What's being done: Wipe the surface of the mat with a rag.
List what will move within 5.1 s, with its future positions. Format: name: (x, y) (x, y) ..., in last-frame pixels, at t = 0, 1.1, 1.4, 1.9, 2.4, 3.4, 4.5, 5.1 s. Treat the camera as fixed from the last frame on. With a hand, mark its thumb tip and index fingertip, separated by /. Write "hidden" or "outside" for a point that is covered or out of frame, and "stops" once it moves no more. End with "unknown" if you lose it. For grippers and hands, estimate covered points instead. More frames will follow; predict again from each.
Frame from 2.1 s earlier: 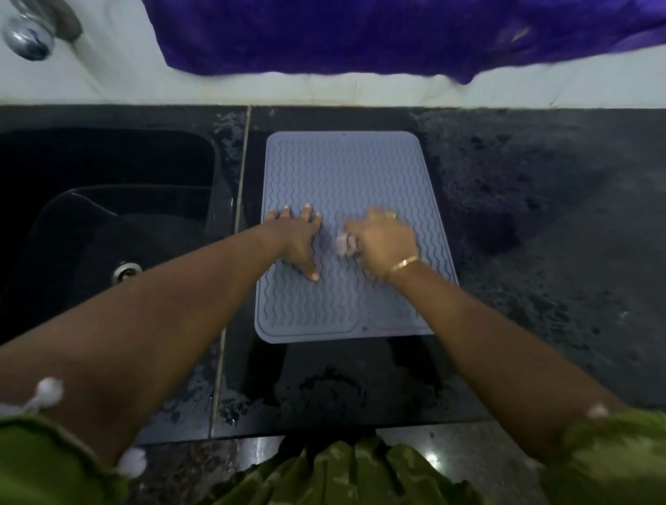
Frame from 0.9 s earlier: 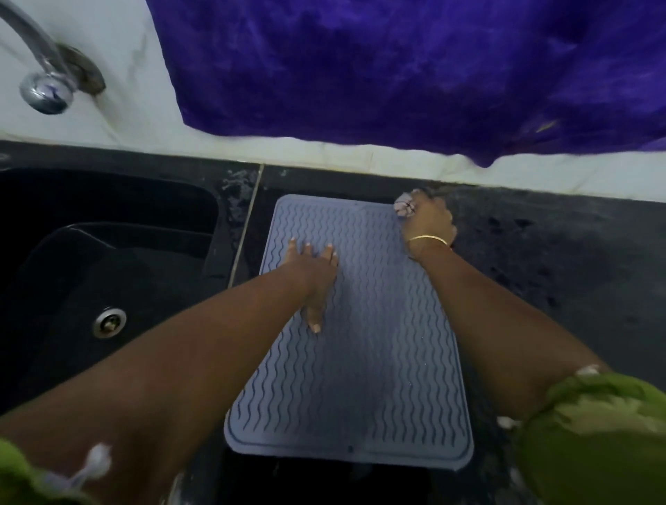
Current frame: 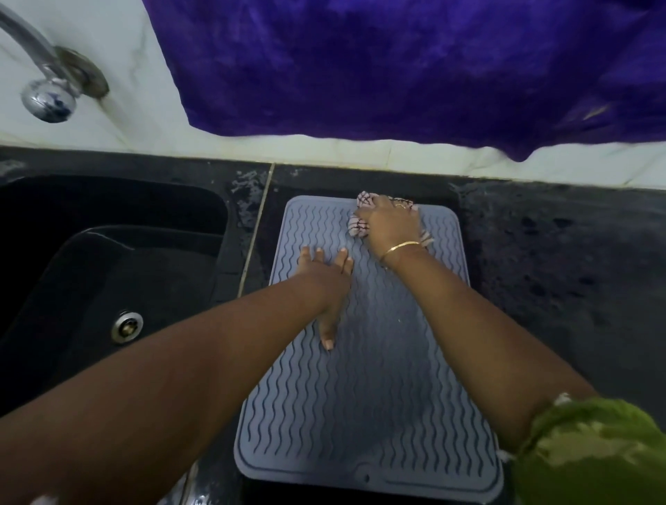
beige checkered rag: (377, 216) (384, 247) (385, 299) (389, 300) (394, 373) (390, 380) (397, 386) (452, 307)
left hand: (328, 346)/(349, 252) (328, 343)/(350, 252) (329, 341)/(348, 249) (326, 340)/(367, 285) (340, 334)/(360, 305) (353, 387)/(363, 305) (351, 398)/(362, 311) (371, 347)/(366, 281)
right hand: (368, 230)/(359, 213) (391, 250)/(388, 242) (383, 313)/(378, 302) (393, 304)/(387, 283) (395, 394)/(381, 375) (395, 392)/(395, 367) (403, 410)/(402, 388) (430, 289)/(438, 261)

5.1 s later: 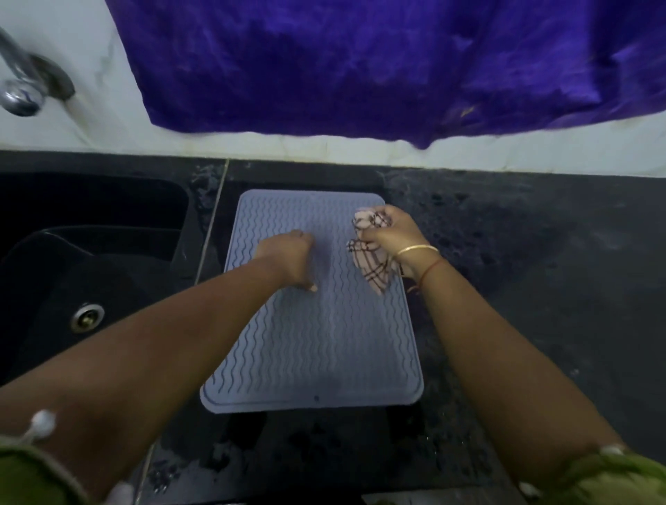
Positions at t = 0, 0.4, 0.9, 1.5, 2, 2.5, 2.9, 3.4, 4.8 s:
beige checkered rag: (374, 248) (360, 193) (372, 190) (362, 194) (349, 237) (348, 233) (345, 212) (349, 266) (344, 331)
left hand: (316, 289)/(310, 242) (308, 291)/(321, 222) (311, 290)/(323, 220) (310, 288)/(323, 221) (311, 289)/(325, 222) (312, 290)/(322, 220) (312, 291)/(322, 221) (327, 280)/(338, 253) (319, 339)/(328, 259)
right hand: (355, 234)/(361, 216) (360, 201)/(366, 186) (377, 195)/(373, 182) (363, 214)/(360, 192) (352, 251)/(347, 239) (347, 234)/(344, 228) (351, 210)/(348, 207) (356, 267)/(351, 260) (345, 337)/(334, 320)

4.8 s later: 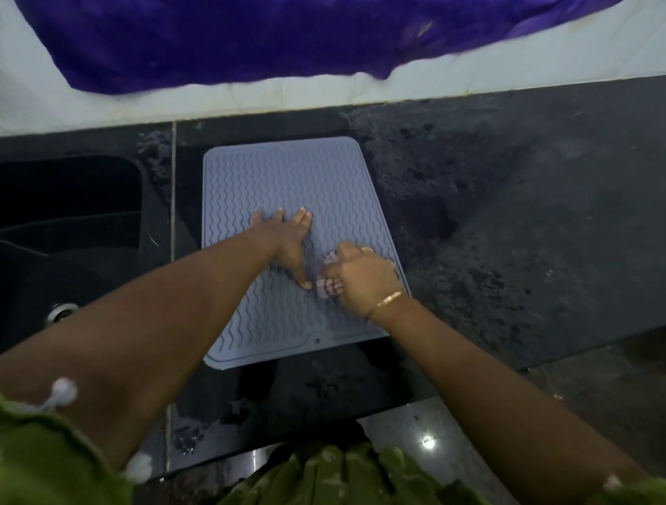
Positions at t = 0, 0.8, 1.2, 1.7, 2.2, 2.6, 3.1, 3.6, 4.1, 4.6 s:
beige checkered rag: (335, 277) (366, 322) (345, 192) (339, 168) (334, 148) (330, 134) (330, 136) (342, 143) (355, 169) (355, 197)
left hand: (312, 289)/(306, 211) (313, 292)/(307, 214) (321, 240)/(308, 215) (312, 242)/(287, 170) (314, 244)/(284, 178) (316, 242)/(286, 173) stops
right hand: (337, 282)/(323, 268) (373, 326)/(350, 317) (338, 174)/(344, 172) (295, 170)/(313, 141) (285, 162)/(285, 150) (326, 154)/(329, 139) (333, 155)/(326, 137) (345, 155)/(345, 138) (352, 179)/(360, 167) (356, 208)/(351, 190)

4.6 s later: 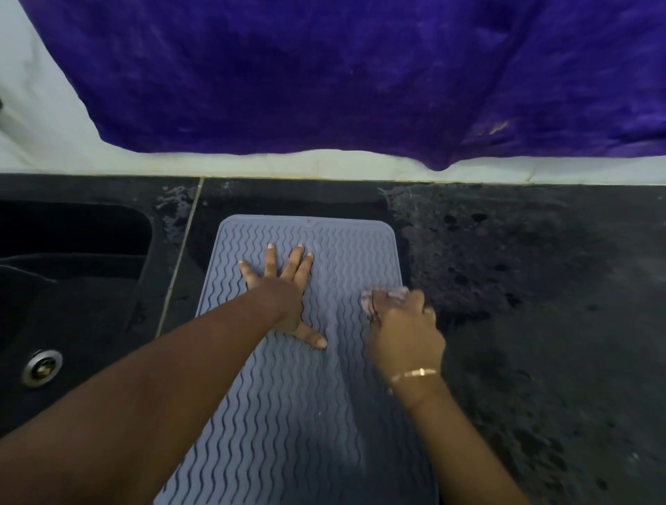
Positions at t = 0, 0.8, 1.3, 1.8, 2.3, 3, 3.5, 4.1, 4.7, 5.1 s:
beige checkered rag: (380, 300) (367, 314) (358, 322) (355, 308) (353, 350) (376, 410) (376, 265) (371, 276) (389, 357) (387, 349)
left hand: (326, 346)/(307, 253) (328, 359)/(334, 268) (330, 356)/(332, 267) (331, 355)/(339, 281) (330, 357)/(341, 282) (335, 357)/(337, 280) (356, 337)/(346, 261) (356, 337)/(349, 260) (358, 334)/(347, 258) (352, 329)/(350, 257)
right hand: (379, 315)/(376, 289) (363, 323)/(361, 298) (354, 357)/(346, 323) (349, 324)/(343, 305) (352, 351)/(346, 338) (376, 432)/(362, 396) (379, 265)/(381, 239) (372, 278)/(376, 264) (385, 375)/(387, 345) (382, 353)/(376, 320)

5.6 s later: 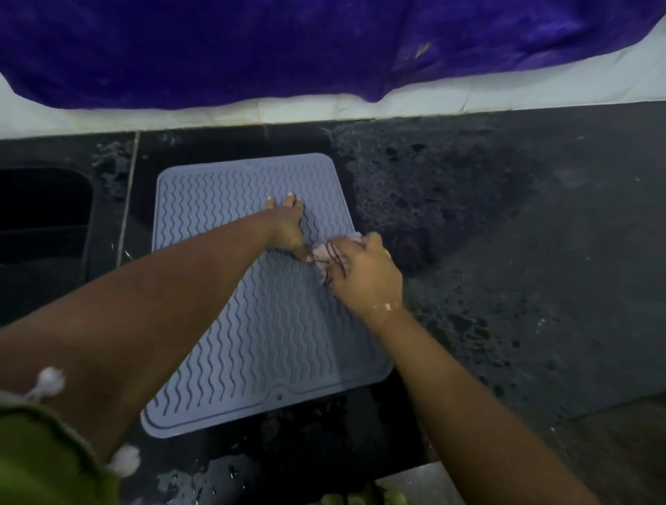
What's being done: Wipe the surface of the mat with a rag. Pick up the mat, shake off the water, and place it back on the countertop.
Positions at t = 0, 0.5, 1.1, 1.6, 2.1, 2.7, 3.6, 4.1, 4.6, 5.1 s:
gray ribbed silicone drying mat: (262, 271) (262, 271) (262, 271) (262, 271) (262, 271) (262, 271) (262, 271) (262, 271) (252, 241) (238, 104)
beige checkered rag: (333, 257) (348, 304) (347, 299) (372, 367) (369, 322) (443, 282) (436, 302) stops
left hand: (310, 259)/(295, 196) (321, 269)/(341, 239) (326, 330)/(341, 241) (331, 323)/(325, 251) (377, 282)/(383, 283) (432, 269)/(415, 256) (255, 406)/(248, 376) (243, 389)/(244, 363) (198, 297)/(195, 289) outside
right hand: (334, 260)/(334, 240) (349, 304)/(350, 289) (349, 299)/(349, 288) (368, 363)/(360, 334) (358, 305)/(375, 249) (454, 246)/(440, 231) (295, 368)/(290, 332) (271, 393)/(273, 359) (240, 300)/(267, 289) (316, 30)/(298, 42)

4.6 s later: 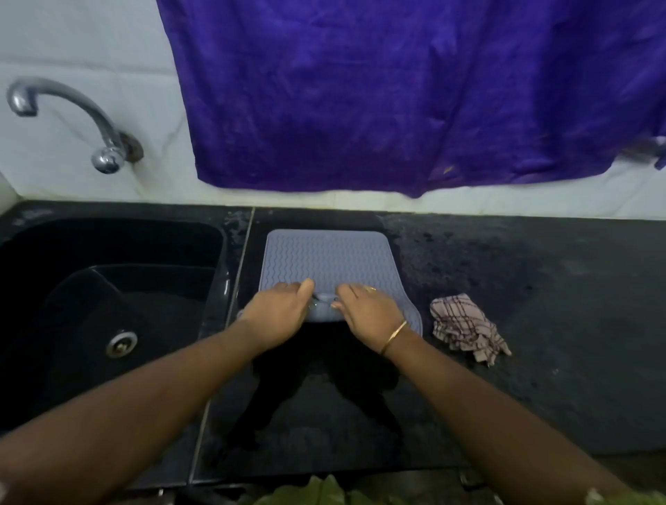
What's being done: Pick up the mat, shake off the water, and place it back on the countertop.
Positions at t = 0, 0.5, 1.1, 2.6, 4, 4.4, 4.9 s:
gray ribbed silicone drying mat: (330, 279) (340, 193) (324, 151) (331, 127) (326, 231) (321, 281) (319, 314)
left hand: (308, 297)/(303, 294) (299, 145)/(304, 141) (260, 47)/(275, 34) (278, 49)/(288, 45) (267, 242)/(290, 237) (256, 349)/(283, 318) (252, 409)/(272, 361)
right hand: (333, 303)/(345, 304) (400, 163)/(389, 167) (423, 55)/(406, 33) (420, 60)/(398, 50) (388, 248)/(360, 238) (385, 349)/(352, 335) (385, 397)/(354, 370)

